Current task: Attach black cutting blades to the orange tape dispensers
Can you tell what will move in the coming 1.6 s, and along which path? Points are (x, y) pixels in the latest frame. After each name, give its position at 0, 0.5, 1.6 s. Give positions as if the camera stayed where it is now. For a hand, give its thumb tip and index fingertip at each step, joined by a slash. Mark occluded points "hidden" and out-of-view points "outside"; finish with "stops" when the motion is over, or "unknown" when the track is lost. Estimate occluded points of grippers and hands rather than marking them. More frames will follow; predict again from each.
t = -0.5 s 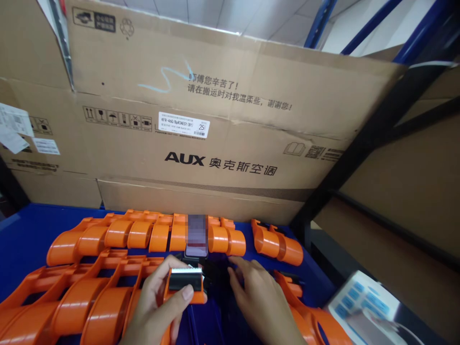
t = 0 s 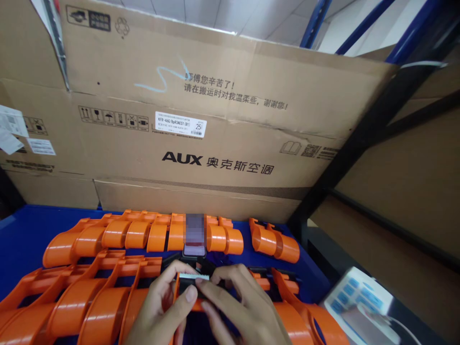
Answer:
orange tape dispenser: (184, 299) (174, 292) (186, 296)
black plastic blade cover: (193, 286) (208, 273) hidden
serrated metal blade: (194, 276) (176, 268) (200, 277)
left hand: (197, 284)/(199, 284) (167, 273)/(178, 272) (189, 283)/(187, 273)
right hand: (210, 302)/(197, 283) (220, 275)/(210, 267) (209, 278)/(204, 283)

